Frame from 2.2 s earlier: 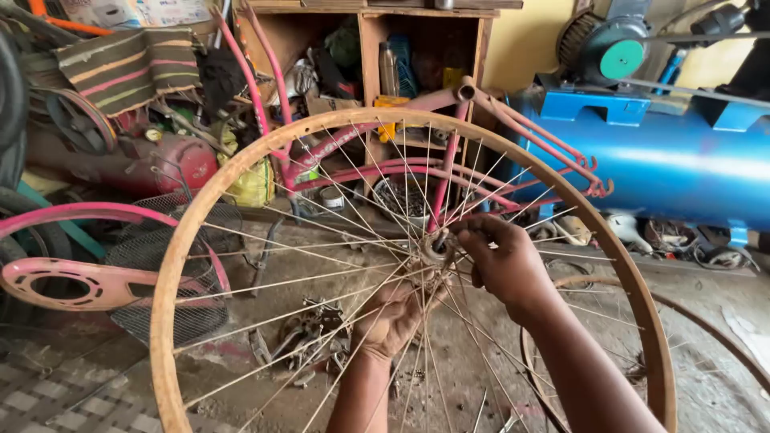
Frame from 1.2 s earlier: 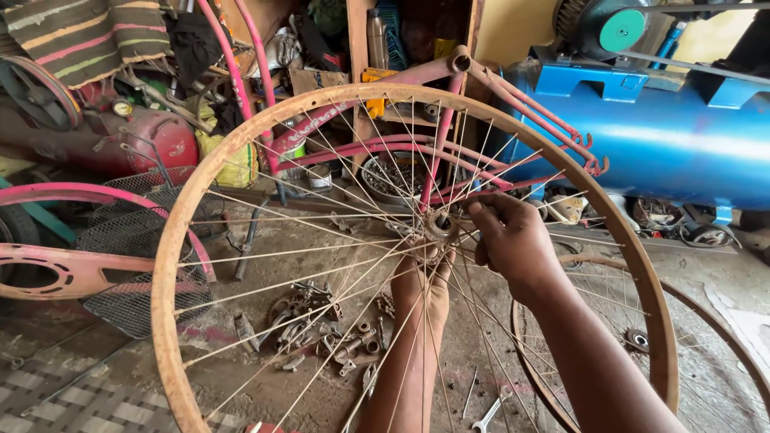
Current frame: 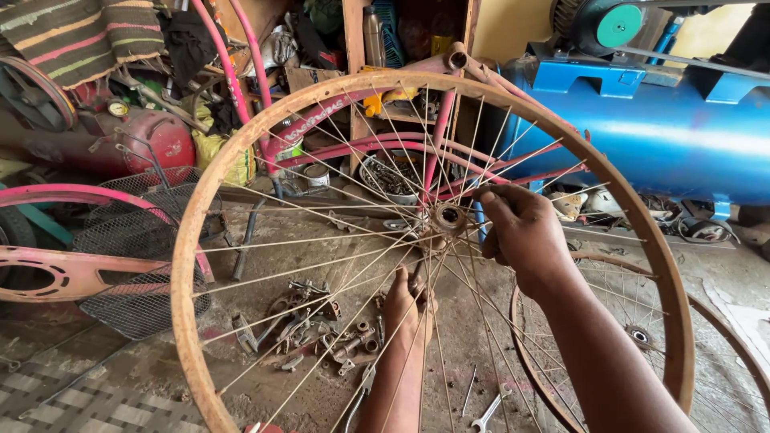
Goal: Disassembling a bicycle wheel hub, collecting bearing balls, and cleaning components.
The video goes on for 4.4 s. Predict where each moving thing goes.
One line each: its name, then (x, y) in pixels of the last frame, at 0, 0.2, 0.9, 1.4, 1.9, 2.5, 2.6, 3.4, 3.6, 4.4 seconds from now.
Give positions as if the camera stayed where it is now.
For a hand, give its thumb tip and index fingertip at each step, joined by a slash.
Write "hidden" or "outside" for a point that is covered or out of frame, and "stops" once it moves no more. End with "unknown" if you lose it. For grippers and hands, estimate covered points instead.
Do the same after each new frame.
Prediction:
rusty spoked bicycle wheel: (433, 265) (443, 266) (387, 294) (330, 278) (428, 314) (434, 311) (437, 313) (404, 279) (394, 288) (301, 302)
dark threaded hub axle: (417, 277) (420, 292) (383, 315) hidden hidden hidden hidden hidden hidden hidden
left hand: (399, 268)/(415, 283) (396, 274)/(414, 282) (370, 295)/(386, 290) (351, 272)/(363, 283) (365, 247)/(370, 266) (369, 247)/(369, 252) (377, 249)/(368, 262) (352, 256)/(368, 283) (330, 271)/(336, 303) (302, 308)/(312, 331)
right hand: (485, 195)/(476, 196) (488, 196)/(478, 199) (435, 227)/(431, 228) (442, 261)/(434, 270) (416, 283)/(405, 273) (409, 266)/(403, 265) (410, 276)/(402, 270) (406, 283)/(398, 286) (403, 298)/(398, 304) (417, 366)/(409, 356)

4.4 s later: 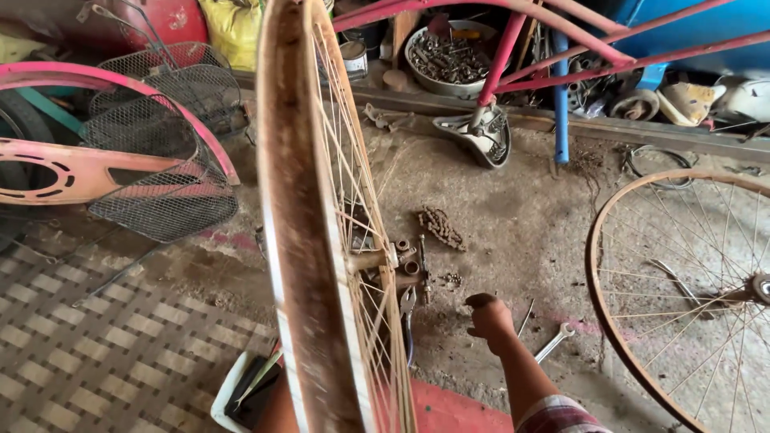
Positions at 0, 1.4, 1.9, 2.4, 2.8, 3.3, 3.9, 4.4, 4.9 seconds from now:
rusty spoked bicycle wheel: (337, 241) (348, 304) (408, 311) (441, 309) (440, 315) (411, 319) (413, 317) (539, 246) (654, 222)
dark threaded hub axle: hidden hidden (441, 340) (444, 346) (448, 339) (454, 329) (457, 336) (460, 343) (435, 348)
left hand: (338, 249)/(352, 276) (367, 244)/(378, 251) (403, 268)/(412, 277) (420, 300)/(425, 301) (402, 266)/(431, 268) (392, 275)/(412, 269) (422, 260)/(437, 263) (432, 271)/(449, 281) (461, 260)/(463, 257)
right hand: (473, 313)/(464, 300) (358, 244)/(394, 237) (425, 238)/(449, 227) (443, 237)/(460, 226) (460, 242)/(459, 235) (492, 241)/(486, 235) outside/(400, 351) (643, 193)/(673, 165) outside

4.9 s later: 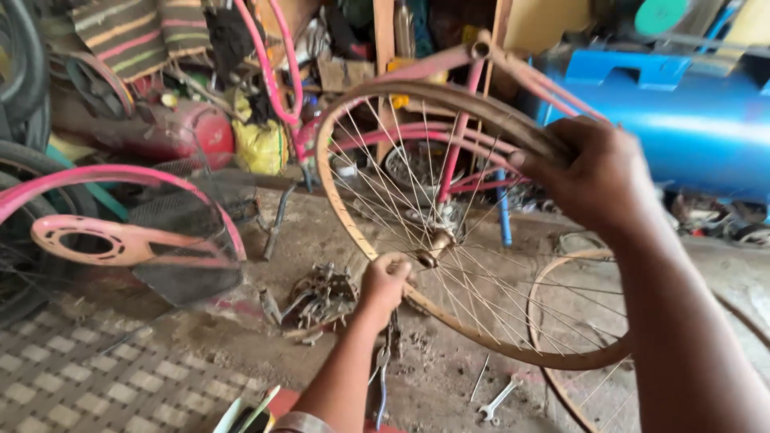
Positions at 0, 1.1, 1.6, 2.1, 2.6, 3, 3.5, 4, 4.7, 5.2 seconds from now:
rusty spoked bicycle wheel: (481, 226) (447, 139) (401, 159) (408, 145) (399, 168) (385, 197) (401, 219) stops
thin metal pin: (479, 378) (479, 378) (479, 378) (479, 378) (479, 378) (479, 378) (479, 378) (485, 356) (483, 304) (482, 255)
left hand: (410, 265)/(413, 266) (423, 178)/(421, 187) (418, 181)/(412, 187) (418, 181)/(421, 187) (412, 192)/(417, 199) (412, 222)/(417, 225) (431, 251)/(435, 254) (436, 251)/(436, 250) (435, 257)/(427, 245) (432, 258)/(428, 246)
right hand: (516, 163)/(543, 154) (507, 200)/(500, 195) (450, 226)/(439, 200) (433, 236)/(429, 207) (490, 250)/(489, 246) (507, 342)/(508, 350) (480, 367)/(490, 374) (487, 373)/(494, 380) (485, 285)/(479, 289) (467, 254)/(465, 250)

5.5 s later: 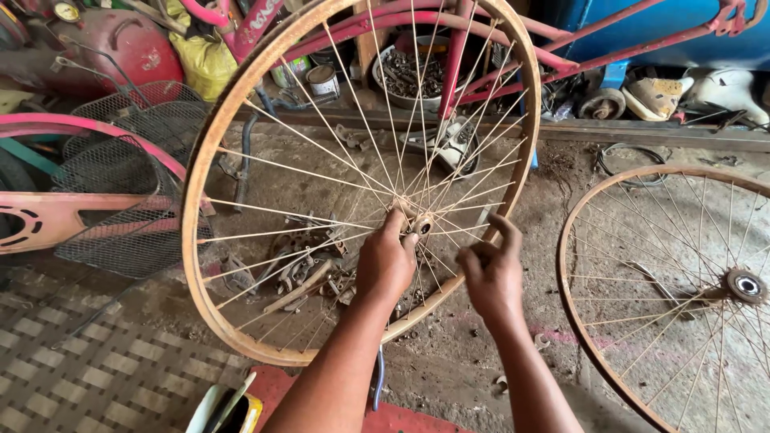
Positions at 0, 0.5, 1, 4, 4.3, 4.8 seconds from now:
rusty spoked bicycle wheel: (363, 176) (367, 177) (372, 177) (461, 122) stops
dark threaded hub axle: hidden hidden hidden (417, 242) (387, 258) (360, 235)
thin metal pin: (463, 230) (455, 232) (447, 225) hidden outside outside
left hand: (413, 235)/(406, 217) (422, 250)/(412, 223) (426, 252)/(412, 219) (407, 188)/(419, 192) (366, 186)/(386, 186) (253, 173)/(278, 149)
right hand: (465, 251)/(482, 224) (487, 232)/(472, 232) (471, 216)/(461, 216) (487, 326)/(494, 325) (485, 321)/(489, 304) (452, 275)/(439, 249)

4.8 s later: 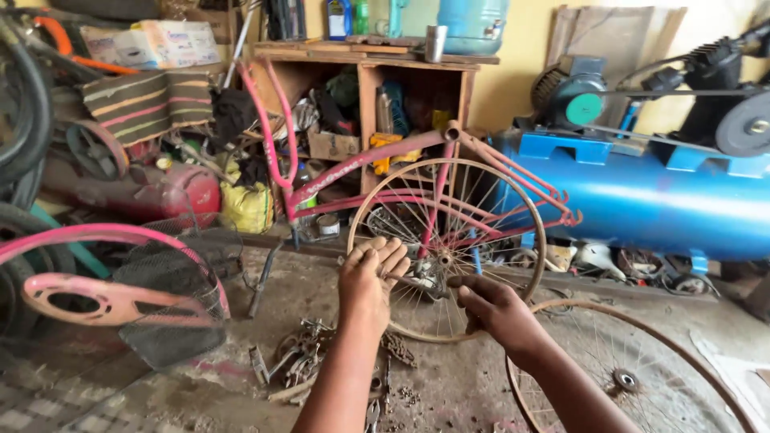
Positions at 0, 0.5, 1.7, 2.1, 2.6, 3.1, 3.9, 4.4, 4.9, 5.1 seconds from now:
dark threaded hub axle: (415, 279) (434, 260) (426, 260) (428, 263) (431, 266) (440, 264) (451, 266) stops
left hand: (372, 248)/(383, 240) (391, 244)/(405, 259) (381, 246)/(390, 267) (384, 245)/(394, 267) (387, 246)/(397, 270) (406, 260)/(409, 264) (409, 258)/(413, 272) (413, 265)/(414, 282) (418, 266)/(419, 266) (417, 263)/(417, 276)
right hand: (458, 291)/(450, 287) (468, 260)/(465, 262) (469, 273)/(466, 260) (470, 274)/(468, 260) (473, 268)/(470, 273) (481, 266)/(479, 258) (491, 258)/(487, 251) stops

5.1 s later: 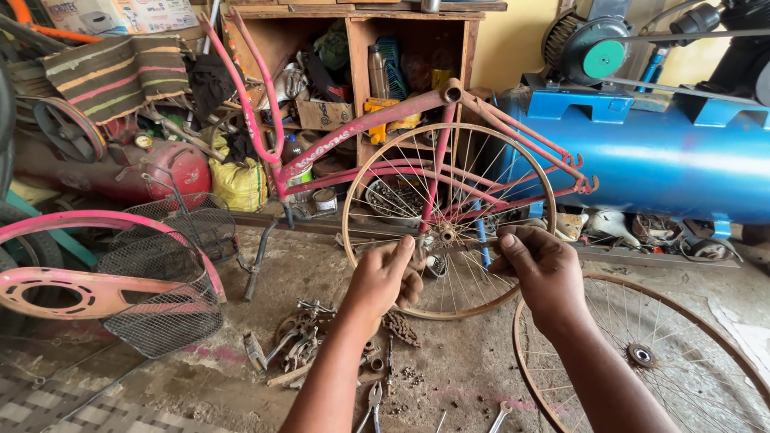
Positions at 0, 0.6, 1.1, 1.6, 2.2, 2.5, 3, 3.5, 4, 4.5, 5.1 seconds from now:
left hand: (417, 249)/(418, 263) (424, 254)/(419, 250) (414, 245)/(420, 264) (400, 244)/(407, 249) (412, 251)/(414, 250) (414, 252)/(414, 261) (414, 249)/(414, 253) (414, 246)/(414, 264) (416, 256)/(418, 258) (422, 254)/(423, 256) (412, 248)/(414, 265)
right hand: (506, 238)/(499, 235) (506, 238)/(499, 235) (503, 240)/(497, 237) (484, 255)/(481, 255) (488, 252)/(487, 246) (486, 254)/(485, 246) (487, 256)/(486, 246) (489, 255)/(488, 246) (490, 254)/(489, 245) (487, 255)/(487, 246) (491, 254)/(486, 239)

